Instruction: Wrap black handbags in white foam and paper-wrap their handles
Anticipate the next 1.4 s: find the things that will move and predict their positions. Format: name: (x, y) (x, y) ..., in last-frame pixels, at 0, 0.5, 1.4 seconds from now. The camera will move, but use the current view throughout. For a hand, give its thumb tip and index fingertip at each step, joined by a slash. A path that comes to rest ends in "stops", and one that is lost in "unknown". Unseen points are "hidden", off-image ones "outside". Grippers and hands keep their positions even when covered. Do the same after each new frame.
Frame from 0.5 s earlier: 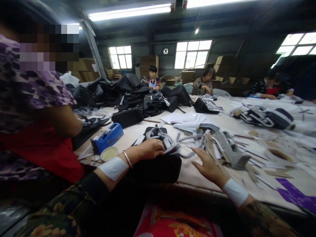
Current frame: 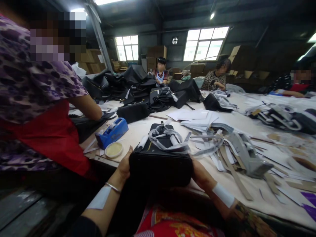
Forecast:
black handbag with gold zipper and wrapped straps: (161, 158) (186, 173) (186, 173)
left hand: (134, 145)/(145, 150) (157, 153)/(165, 159) (218, 164)/(220, 167)
right hand: (185, 155)/(178, 153) (217, 178)/(210, 177) (220, 151)/(212, 141)

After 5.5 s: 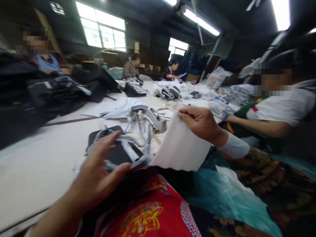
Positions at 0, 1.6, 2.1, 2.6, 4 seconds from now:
black handbag with gold zipper and wrapped straps: (113, 157) (115, 162) (112, 165) (117, 164) (116, 180)
white foam sheet: (182, 145) hidden hidden (157, 111) (110, 159)

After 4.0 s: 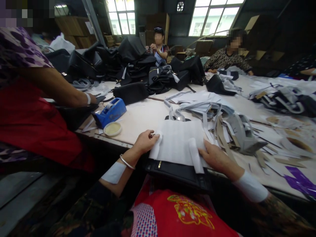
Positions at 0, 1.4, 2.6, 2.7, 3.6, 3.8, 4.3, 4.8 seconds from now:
black handbag with gold zipper and wrapped straps: (177, 161) (176, 153) (178, 156) (177, 157) (176, 151) stops
white foam sheet: (179, 142) (177, 149) (177, 152) (176, 153) (176, 159) (176, 160) (176, 157) (175, 150)
left hand: (158, 136)/(155, 132) (152, 152)/(148, 157) (168, 135)/(168, 126) (167, 137)/(167, 128) (165, 145)/(162, 141) (165, 145)/(161, 142) (166, 140)/(164, 134) (150, 138)/(149, 135)

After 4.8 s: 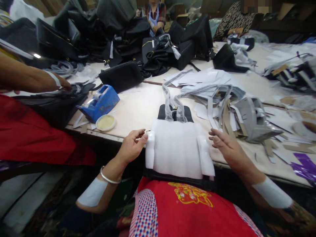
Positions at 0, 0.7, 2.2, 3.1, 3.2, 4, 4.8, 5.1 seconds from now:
left hand: (147, 135)/(146, 130) (147, 149)/(151, 147) (159, 146)/(159, 133) (175, 95)/(173, 100) (177, 94)/(175, 98) (173, 98)/(174, 100) (193, 91)/(195, 95) (198, 88)/(194, 96)
right hand: (213, 138)/(210, 130) (204, 149)/(203, 135) (190, 152)/(187, 138) (191, 141)/(186, 136) (192, 138)/(187, 134) unknown

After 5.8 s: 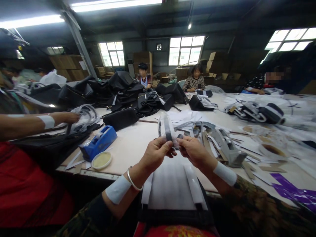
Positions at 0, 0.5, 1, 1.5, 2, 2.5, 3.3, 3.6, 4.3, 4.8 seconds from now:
left hand: (174, 142)/(177, 144) (176, 148)/(171, 153) (173, 154)/(174, 160) (173, 153)/(174, 154) (172, 165)/(175, 169) (170, 153)/(170, 157) (165, 152)/(164, 156) (159, 153)/(161, 157) (163, 161)/(161, 162) (156, 160)/(157, 164)
right hand: (175, 139)/(180, 146) (176, 147)/(177, 153) (172, 148)/(176, 157) (172, 156)/(170, 161) (174, 149)/(180, 158) (168, 162)/(168, 165) (166, 162)/(163, 165) (165, 152)/(166, 161) (155, 155)/(161, 162) (162, 150)/(163, 164)

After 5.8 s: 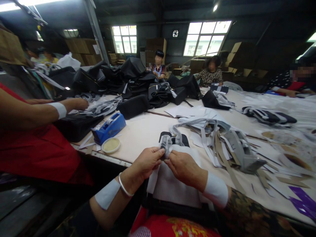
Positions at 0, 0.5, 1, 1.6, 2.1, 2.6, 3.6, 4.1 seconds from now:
left hand: (167, 150)/(163, 155) (169, 160)/(166, 165) (169, 151)/(164, 158) (169, 159)/(169, 159) (158, 169)/(154, 171) (156, 170)/(158, 166) (165, 170)/(167, 177) (169, 169)/(169, 175)
right hand: (167, 160)/(168, 163) (165, 150)/(174, 156) (170, 156)/(171, 164) (167, 150)/(174, 157) (168, 152)/(175, 158) unknown

